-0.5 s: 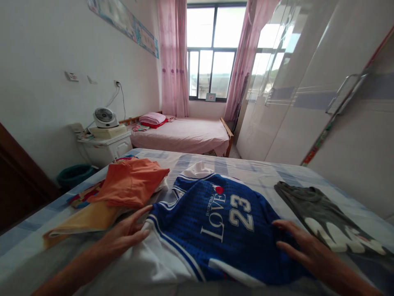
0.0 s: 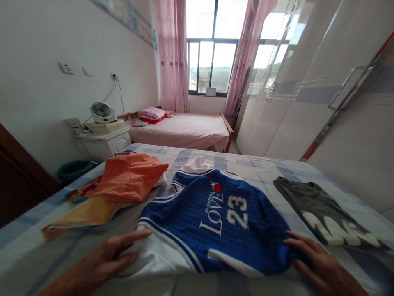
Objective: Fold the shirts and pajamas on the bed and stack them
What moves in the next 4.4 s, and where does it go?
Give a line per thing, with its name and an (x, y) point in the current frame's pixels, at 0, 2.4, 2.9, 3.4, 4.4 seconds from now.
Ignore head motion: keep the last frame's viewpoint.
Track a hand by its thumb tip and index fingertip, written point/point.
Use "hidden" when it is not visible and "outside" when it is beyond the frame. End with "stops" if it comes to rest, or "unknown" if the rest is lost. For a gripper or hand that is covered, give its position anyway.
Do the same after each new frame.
blue basketball jersey with white sleeves: (215, 220) (224, 204) (224, 204) (223, 202) (225, 172)
left hand: (135, 256)/(147, 232) (190, 161)/(188, 162) (190, 162)/(189, 161) (187, 168)/(184, 167) (190, 132)/(184, 125)
right hand: (293, 262)/(285, 247) (267, 177)/(267, 178) (263, 175)/(265, 178) (257, 184)/(255, 181) (283, 141)/(281, 136)

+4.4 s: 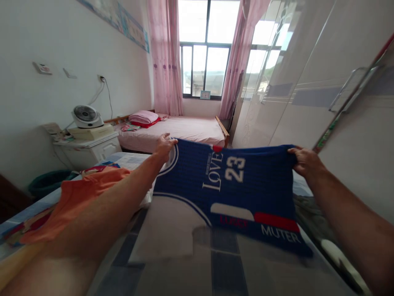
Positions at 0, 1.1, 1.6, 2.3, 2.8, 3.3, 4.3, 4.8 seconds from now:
blue basketball jersey with white sleeves: (222, 187) (219, 204) (218, 216) (231, 146) (226, 211) (227, 226) (222, 219) (222, 219)
left hand: (179, 140)/(172, 132) (157, 222)/(160, 196) (150, 236)/(159, 222) (171, 116)/(172, 109) (150, 218)/(159, 205) (136, 248)/(146, 234) (165, 202)/(173, 189) (140, 202)/(150, 196)
right hand: (287, 149)/(285, 143) (300, 217)/(294, 202) (297, 226)/(288, 212) (320, 135)/(321, 128) (318, 229)/(311, 211) (328, 254)/(312, 238) (292, 233)/(285, 224) (273, 249)/(267, 240)

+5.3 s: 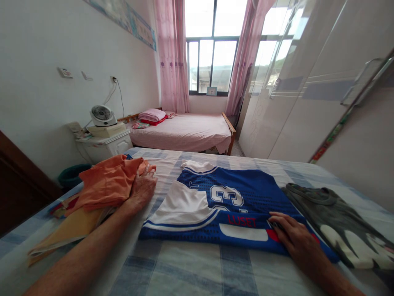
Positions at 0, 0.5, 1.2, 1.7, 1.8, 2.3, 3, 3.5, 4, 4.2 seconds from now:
blue basketball jersey with white sleeves: (229, 206) (226, 208) (226, 218) (226, 204) (226, 202) (230, 215) stops
left hand: (155, 181)/(159, 183) (191, 163)/(186, 158) (168, 201)/(179, 197) (183, 144)/(184, 146) (180, 146)/(183, 147) (169, 191)/(175, 187) (178, 204)/(181, 207) (177, 177)/(174, 180) (180, 181)/(180, 175) (185, 199)/(186, 189)
right hand: (275, 228)/(270, 224) (267, 174)/(262, 168) (293, 212)/(283, 206) (277, 166)/(277, 163) (282, 168)/(281, 165) (292, 198)/(290, 195) (296, 209)/(290, 207) (272, 188)/(268, 184) (281, 187)/(275, 181) (289, 199)/(279, 193)

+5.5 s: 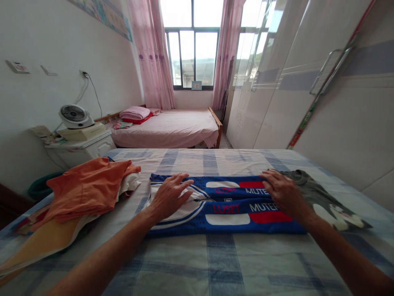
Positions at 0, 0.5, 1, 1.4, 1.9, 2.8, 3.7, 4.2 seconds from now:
blue basketball jersey with white sleeves: (217, 205) (217, 205) (217, 205) (213, 206) (220, 203) (254, 203) (263, 195) (229, 139)
left hand: (192, 193)/(194, 185) (143, 197)/(145, 195) (160, 192)/(155, 199) (165, 197)/(163, 199) (177, 191)/(179, 180) (217, 182)/(220, 175) (224, 177)/(227, 177) (207, 118)/(211, 116)
right hand: (265, 184)/(258, 177) (260, 192)/(256, 184) (284, 188)/(279, 180) (279, 190)/(273, 181) (242, 201)/(234, 192) (292, 187)/(290, 177) (278, 185)/(270, 178) (262, 125)/(259, 121)

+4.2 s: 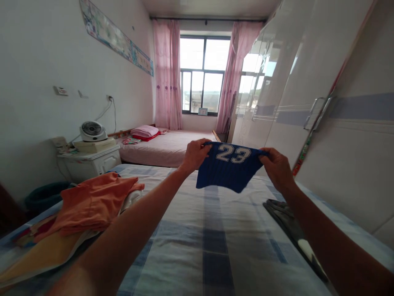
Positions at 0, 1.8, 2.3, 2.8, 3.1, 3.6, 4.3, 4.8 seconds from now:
blue basketball jersey with white sleeves: (229, 166) (300, 215) (304, 233) stops
orange T-shirt: (94, 202) (94, 202) (94, 202) (94, 202) (94, 202) (105, 205) (231, 251) (228, 252)
left hand: (210, 146)/(214, 144) (213, 221)/(218, 224) (212, 220)/(216, 228) (190, 206)/(192, 205) (100, 187)/(95, 188) (103, 190)/(105, 194) (199, 231)/(202, 228) (191, 222)/(192, 227)
right hand: (258, 156)/(255, 152) (326, 224)/(326, 221) unknown

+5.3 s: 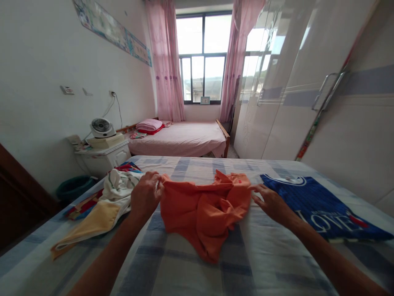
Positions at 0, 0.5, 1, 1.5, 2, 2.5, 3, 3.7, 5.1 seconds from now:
orange T-shirt: (206, 210) (209, 212) (210, 208) (226, 142) (218, 181) (219, 200) (221, 207) (217, 200) (216, 191)
left hand: (161, 182)/(165, 180) (204, 214)/(208, 211) (166, 204)/(168, 199) (184, 129)/(189, 123) (171, 193)/(180, 189) (161, 205)/(166, 206) (186, 175)/(189, 174) (192, 159)/(194, 157) (172, 197)/(176, 200)
right hand: (254, 194)/(248, 191) (236, 183)/(230, 182) (274, 199)/(272, 202) (276, 131)/(273, 128) (255, 200)/(254, 203) (293, 224)/(285, 221) (258, 179)/(255, 178) (249, 171)/(248, 165) (268, 210)/(265, 207)

